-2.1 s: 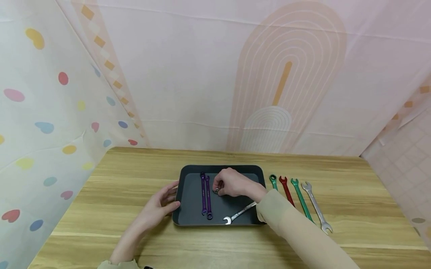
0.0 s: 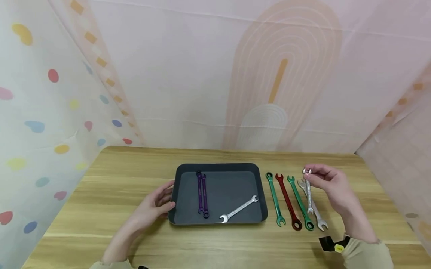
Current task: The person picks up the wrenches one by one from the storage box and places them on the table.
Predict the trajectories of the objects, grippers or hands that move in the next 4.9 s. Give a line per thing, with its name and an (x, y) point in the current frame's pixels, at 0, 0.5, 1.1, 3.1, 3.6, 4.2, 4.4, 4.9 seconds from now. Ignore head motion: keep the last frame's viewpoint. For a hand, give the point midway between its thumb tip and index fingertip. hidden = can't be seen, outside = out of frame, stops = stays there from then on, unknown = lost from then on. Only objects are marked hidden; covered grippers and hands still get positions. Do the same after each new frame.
small silver open-end wrench: hidden (324, 192) (330, 200) (328, 206) stops

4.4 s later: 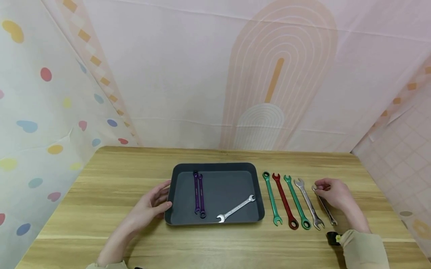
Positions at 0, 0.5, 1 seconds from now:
right hand: (305, 186) (298, 177) unknown

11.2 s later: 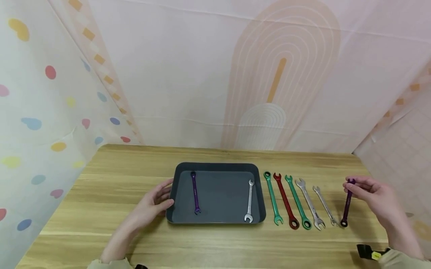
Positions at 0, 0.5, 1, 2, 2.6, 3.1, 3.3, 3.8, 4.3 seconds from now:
purple ratchet wrench: (348, 203) (340, 199) (338, 203) (336, 206) (336, 208) stops
right hand: (333, 182) (320, 178) (320, 179) (315, 185) (315, 186) (316, 186) (316, 185) (311, 177) unknown

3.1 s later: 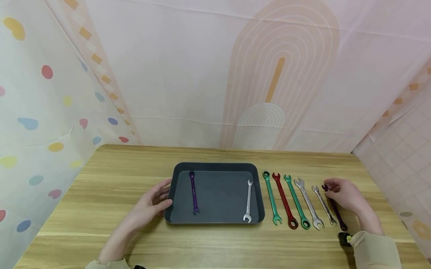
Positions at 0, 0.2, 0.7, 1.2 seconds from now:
right hand: (315, 186) (315, 185) (310, 177) unknown

